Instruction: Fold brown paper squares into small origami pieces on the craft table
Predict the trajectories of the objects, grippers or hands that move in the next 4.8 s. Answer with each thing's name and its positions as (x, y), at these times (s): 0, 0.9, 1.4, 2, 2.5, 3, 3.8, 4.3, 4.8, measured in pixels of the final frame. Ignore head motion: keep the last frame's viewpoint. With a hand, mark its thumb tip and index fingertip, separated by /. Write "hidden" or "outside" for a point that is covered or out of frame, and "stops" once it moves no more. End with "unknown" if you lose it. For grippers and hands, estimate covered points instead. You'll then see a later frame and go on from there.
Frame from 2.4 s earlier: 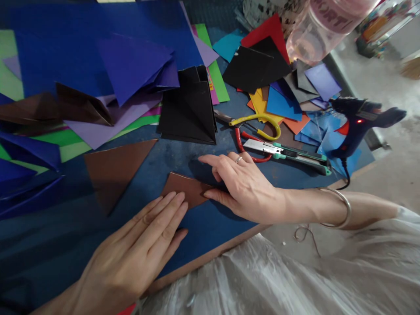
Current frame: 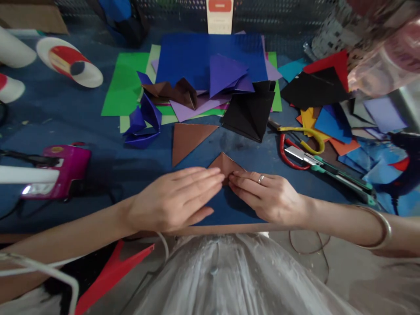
left hand: (206, 203)/(218, 186) (187, 214)/(200, 193) (222, 208)/(221, 190) (218, 211)/(217, 190) (214, 207)/(210, 192) (214, 202)/(206, 194) (198, 170)/(215, 167) (206, 166)/(212, 160) (205, 185)/(215, 189)
right hand: (244, 194)/(230, 187) (255, 193)/(243, 187) (238, 197)/(229, 190) (228, 199)/(222, 192) (245, 191)/(234, 190) (246, 190)/(244, 193) (240, 171)/(229, 181) (241, 184)/(235, 187) (233, 194)/(240, 189)

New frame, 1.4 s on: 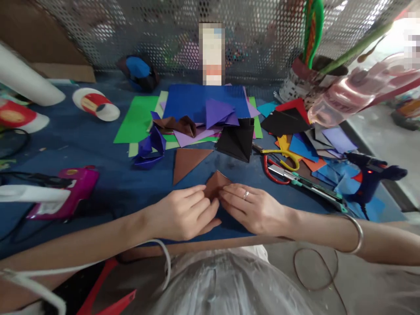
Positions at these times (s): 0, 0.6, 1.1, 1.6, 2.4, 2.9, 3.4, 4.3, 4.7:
left hand: (219, 219)/(218, 203) (215, 224)/(214, 204) (212, 221)/(208, 206) (211, 215)/(205, 209) (198, 184)/(213, 181) (204, 183)/(210, 178) (204, 200)/(212, 203) (202, 193)/(215, 187) unknown
right hand: (232, 209)/(225, 204) (224, 211)/(219, 207) (238, 203)/(229, 204) (240, 202)/(239, 206) (233, 186)/(225, 195) (234, 198)/(230, 201) (229, 207)/(234, 202) (240, 191)/(236, 199) (229, 201)/(233, 199)

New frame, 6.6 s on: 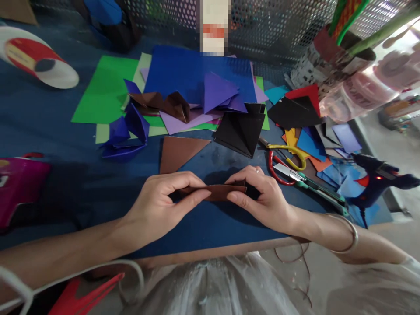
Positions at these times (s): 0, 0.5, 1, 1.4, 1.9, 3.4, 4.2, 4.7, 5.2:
brown paper square: (219, 192) (219, 190) (217, 192) (217, 192) (218, 193) (214, 198) (214, 195) (213, 192) (209, 194)
left hand: (207, 189)/(208, 194) (211, 191)/(213, 176) (211, 192)/(211, 191) (211, 191)/(210, 194) (210, 188)/(204, 196) (205, 191)/(183, 202) (206, 218)/(218, 211) (203, 224)/(213, 213) (189, 234)/(207, 220)
right hand: (224, 195)/(227, 188) (227, 192)/(234, 196) (229, 190)/(234, 196) (230, 189)/(235, 196) (229, 187)/(234, 194) (226, 189)/(229, 194) (227, 187)/(231, 193) (224, 200)/(222, 201) (215, 200)/(216, 198)

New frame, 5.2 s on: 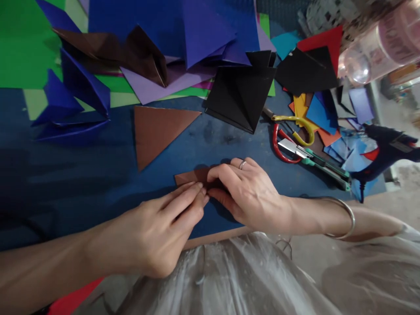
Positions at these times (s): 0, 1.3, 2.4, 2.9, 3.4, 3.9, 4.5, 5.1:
brown paper square: (203, 179) (208, 180) (208, 193) (212, 197) (212, 192) stops
left hand: (182, 227)/(203, 207) (189, 221)/(205, 204) (154, 216)/(187, 210) (163, 214)/(191, 203) (167, 214)/(186, 197) (166, 210)/(186, 193) (167, 208)/(183, 191) (165, 204)/(177, 187)
right hand: (210, 187)/(211, 183) (231, 209)/(222, 203) (239, 201)/(221, 205) (244, 194)/(222, 200) stops

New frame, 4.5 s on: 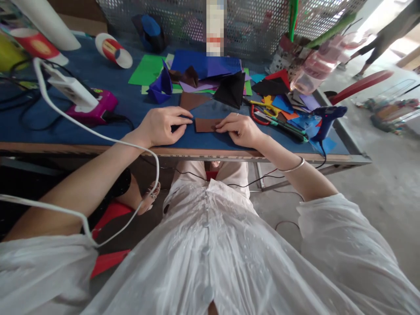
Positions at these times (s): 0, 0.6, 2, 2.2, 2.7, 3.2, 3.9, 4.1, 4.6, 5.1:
brown paper square: (210, 126) (209, 126) (210, 125) (210, 125) (209, 125) (212, 125) (213, 124) (209, 123) (210, 123) (198, 113)
left hand: (186, 127)/(195, 127) (185, 126)/(192, 126) (185, 126)/(194, 126) (186, 126)/(193, 125) (195, 134)/(206, 124) (212, 148)/(207, 136) (201, 140)/(202, 137) (200, 139)/(200, 139) (191, 97)/(193, 103) (200, 106)/(208, 101)
right hand: (230, 131)/(215, 134) (230, 130)/(216, 135) (230, 129)/(216, 134) (230, 129)/(216, 134) (227, 130)/(215, 134) (223, 131)/(215, 135) (229, 123)/(222, 124) (210, 127)/(206, 116) (211, 118)/(209, 117) (213, 115)/(211, 124)

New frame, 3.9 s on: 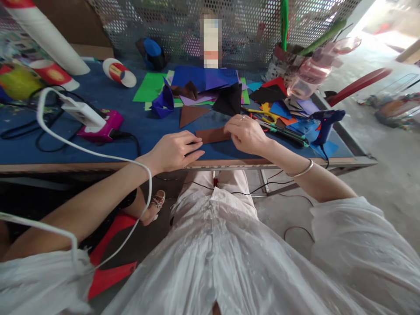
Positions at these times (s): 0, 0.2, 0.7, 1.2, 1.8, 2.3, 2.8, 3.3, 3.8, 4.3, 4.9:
brown paper square: (213, 136) (209, 135) (210, 135) (198, 127) (206, 136) stops
left hand: (202, 152)/(203, 148) (201, 151)/(201, 150) (191, 113)/(193, 117) (200, 120)/(208, 114) (198, 136)/(200, 116) (197, 148)/(207, 138) (196, 136)/(198, 130) (193, 139)/(205, 135) (193, 144)/(206, 139) stops
right hand: (229, 133)/(222, 135) (210, 138)/(206, 128) (211, 129)/(209, 129) (212, 129)/(211, 136) (218, 140)/(212, 139) (216, 148)/(215, 141) (214, 139)/(221, 142) (212, 130)/(218, 135) stops

